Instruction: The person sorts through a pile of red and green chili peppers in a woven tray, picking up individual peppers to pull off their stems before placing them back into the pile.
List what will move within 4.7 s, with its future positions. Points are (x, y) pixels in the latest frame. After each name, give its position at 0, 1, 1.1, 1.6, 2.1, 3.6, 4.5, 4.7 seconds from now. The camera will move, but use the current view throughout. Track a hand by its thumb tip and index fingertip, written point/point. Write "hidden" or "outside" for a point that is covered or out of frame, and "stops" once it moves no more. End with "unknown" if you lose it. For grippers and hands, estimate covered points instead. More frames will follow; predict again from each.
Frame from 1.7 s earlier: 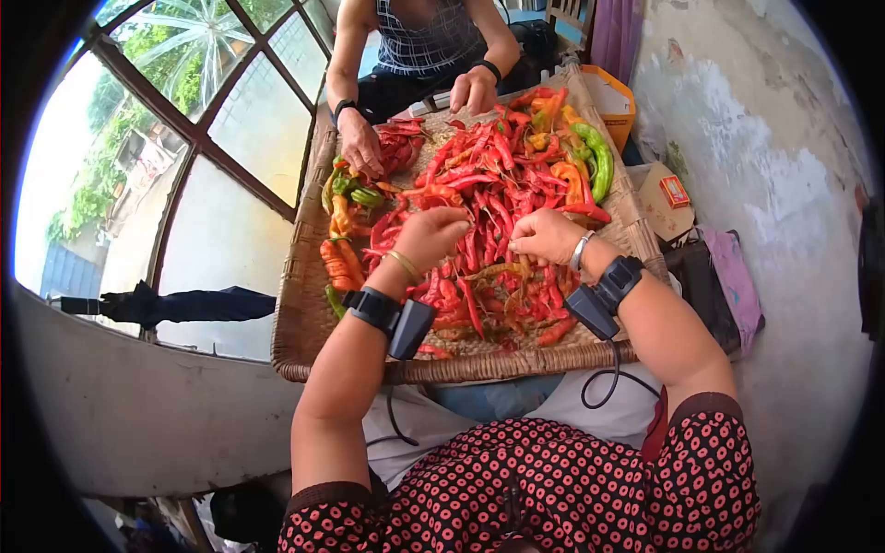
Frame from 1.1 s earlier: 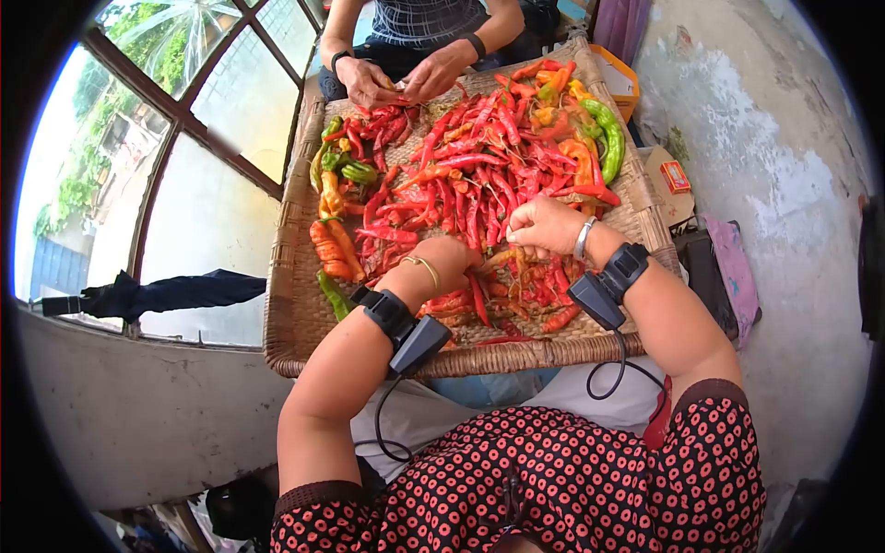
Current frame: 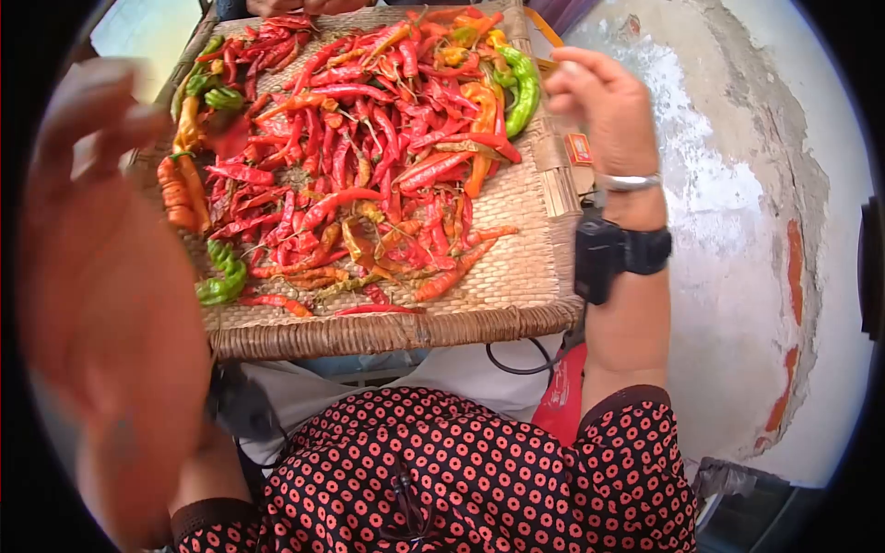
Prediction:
left hand: (91, 461)/(80, 224) outside unknown
right hand: (562, 73)/(546, 66) (584, 257)/(613, 230) (584, 256)/(614, 228) (584, 256)/(616, 227) (584, 260)/(617, 237) (585, 261)/(615, 232) (584, 258)/(612, 233) (605, 237)/(628, 220)

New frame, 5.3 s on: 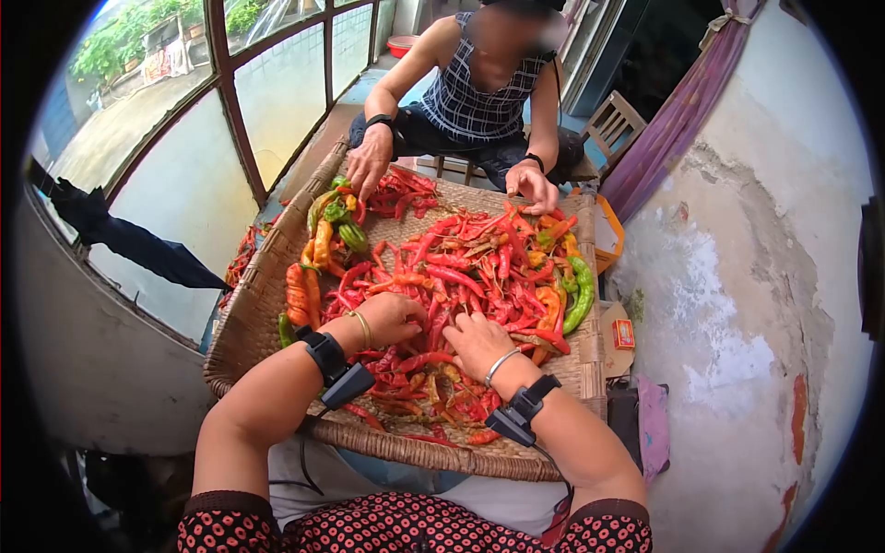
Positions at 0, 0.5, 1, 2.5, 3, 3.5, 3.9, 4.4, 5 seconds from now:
left hand: (414, 329)/(422, 316) (412, 329)/(423, 308) (421, 302)/(425, 292) (484, 325)/(486, 306) (443, 341)/(442, 339) (421, 313)/(424, 275) (421, 327)/(420, 309) (415, 255)/(404, 236) (404, 249)/(403, 247)
right hand: (455, 355)/(453, 337) (466, 352)/(466, 350) (458, 353)/(459, 345) (449, 345)/(464, 336) (464, 346)/(467, 353) (474, 348)/(467, 340) (469, 349)/(465, 345) (454, 342)/(445, 352) (471, 348)/(465, 324)

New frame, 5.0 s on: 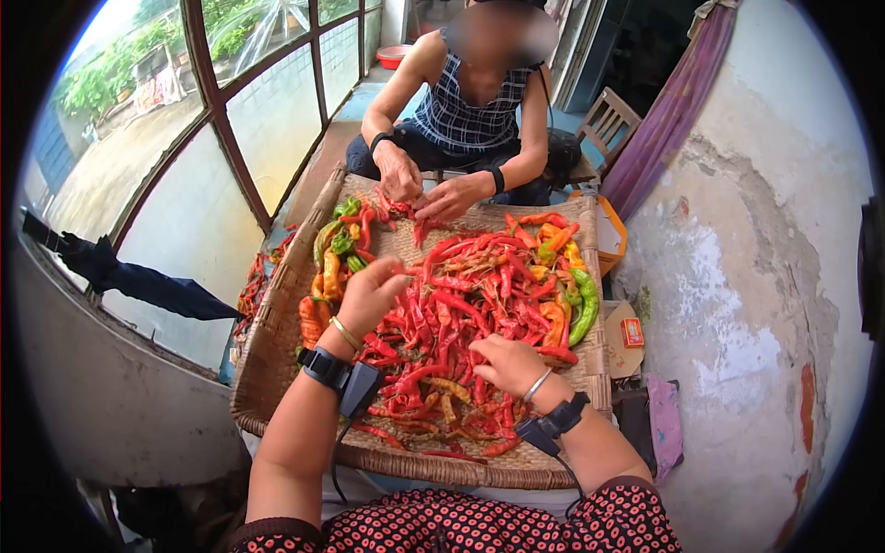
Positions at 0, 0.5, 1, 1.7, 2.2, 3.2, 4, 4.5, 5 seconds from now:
red chili pepper: hidden (464, 366) (465, 361) (405, 257) hidden hidden hidden hidden hidden
slender red chili pepper: hidden hidden hidden hidden hidden hidden (471, 376) (484, 368) (476, 356)
left hand: (408, 281)/(407, 278) (457, 362)/(469, 352) (450, 361)/(463, 350) (407, 269)/(418, 269) (450, 333)/(454, 311) (425, 377)/(417, 366) (447, 339)/(455, 311) (465, 367)/(462, 372) (467, 378)/(465, 371)
right hand: (480, 368)/(472, 346) (476, 374)/(470, 364) (475, 373)/(477, 368) (488, 339)/(486, 322) (478, 345)/(478, 336) (468, 366)/(460, 351) (497, 347)/(488, 342) (505, 333)/(495, 327) (492, 337)/(481, 329)

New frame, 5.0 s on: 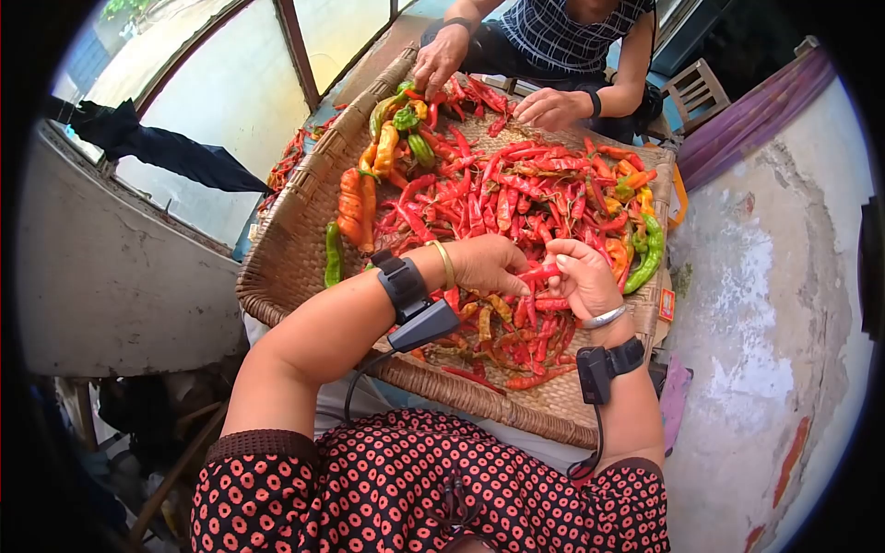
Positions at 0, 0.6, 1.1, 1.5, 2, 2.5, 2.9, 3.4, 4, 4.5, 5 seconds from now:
slender red chili pepper: (538, 274) (456, 143) hidden hidden hidden hidden hidden hidden hidden hidden hidden
thin red chili pepper: hidden hidden (517, 279) (507, 222) (489, 140) hidden hidden hidden hidden hidden hidden
orange-red chili pepper: hidden hidden hidden hidden hidden (533, 293) (525, 202) (420, 113) hidden hidden hidden
long red chili pepper: hidden hidden hidden hidden hidden hidden hidden hidden (545, 278) (540, 277) (508, 243)
left hand: (522, 296)/(520, 288) (467, 158)/(453, 141) (500, 282)/(508, 279) (504, 284)/(515, 277) (482, 159)/(479, 148) (522, 312)/(514, 306) (522, 228)/(518, 236) (453, 130)/(459, 135) (493, 278)/(473, 267) (500, 198)/(489, 197) (507, 251)/(503, 257)
right hand: (561, 257)/(550, 245) (527, 309)/(528, 290) (527, 310)/(527, 294) (532, 307)/(521, 302) (547, 280)/(543, 267) (540, 293)/(543, 288) (562, 293)/(566, 283) (560, 298)/(560, 296) (546, 269)/(542, 268) (543, 263)/(541, 268) (542, 267)/(546, 257)

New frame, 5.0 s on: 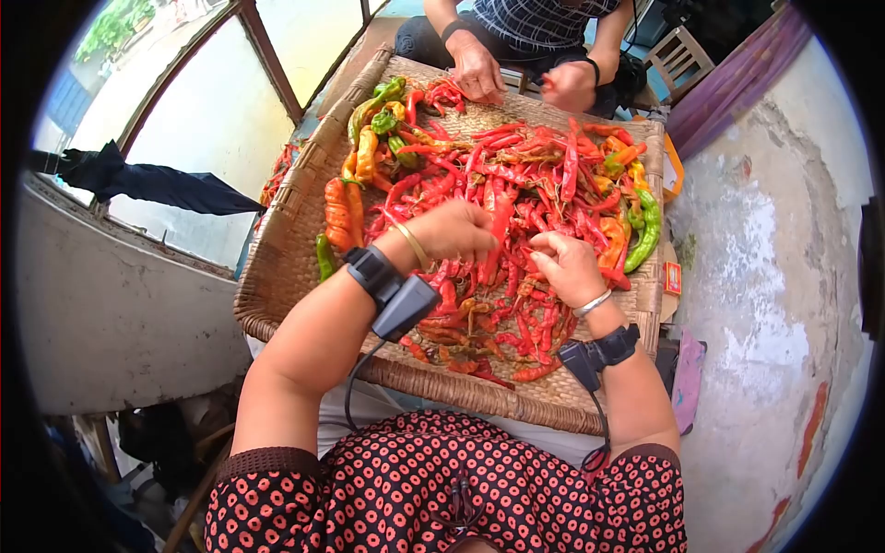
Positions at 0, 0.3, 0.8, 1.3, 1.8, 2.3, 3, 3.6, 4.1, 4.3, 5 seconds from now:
red chili pepper: hidden hidden hidden hidden (525, 258) (507, 249) hidden hidden hidden hidden hidden
left hand: (496, 243)/(492, 249) (477, 189)/(476, 166) (488, 238)/(496, 224) (492, 287)/(491, 285) (506, 275)/(500, 265) (503, 259)/(523, 246) (455, 173)/(461, 156) (531, 237)/(528, 239) (417, 148)/(421, 146) (502, 239)/(511, 220) (503, 223)/(500, 223)
right hand: (534, 256)/(538, 245) (563, 245)/(570, 235) (543, 248)/(553, 228) (536, 248)/(535, 245) (546, 248)/(535, 243) (534, 269)/(526, 261) (541, 241)/(532, 235) (526, 260)/(527, 225) (543, 283)/(551, 274) (549, 295)/(548, 292) (545, 306)/(538, 298)

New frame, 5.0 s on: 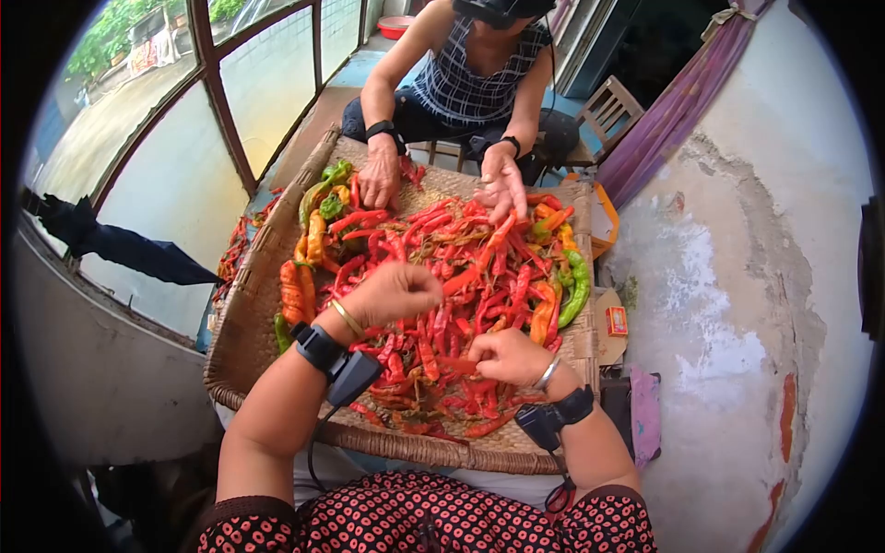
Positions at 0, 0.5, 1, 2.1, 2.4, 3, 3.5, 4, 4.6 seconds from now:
tapered orange-red chili pepper: (458, 365) (481, 317) (399, 241) hidden hidden hidden hidden hidden hidden
plump red chili pepper: hidden hidden hidden (463, 323) (367, 227) (367, 227) hidden hidden hidden
curved red chili pepper: hidden hidden hidden hidden hidden (457, 337) (394, 206) hidden hidden
left hand: (436, 300)/(435, 300) (461, 346)/(471, 328) (392, 237)/(395, 243) (464, 340)/(457, 338) (412, 254)/(421, 266) (447, 346)/(445, 337) (376, 233)/(380, 233) (459, 333)/(455, 326) (447, 322)/(440, 326)
right hand: (482, 368)/(475, 362) (488, 333)/(478, 328) (475, 341)/(466, 336) (478, 322)/(470, 316) (485, 325)/(476, 316) (462, 341)/(472, 337) (486, 327)/(499, 323) (477, 329)/(479, 329) (459, 341)/(449, 330)

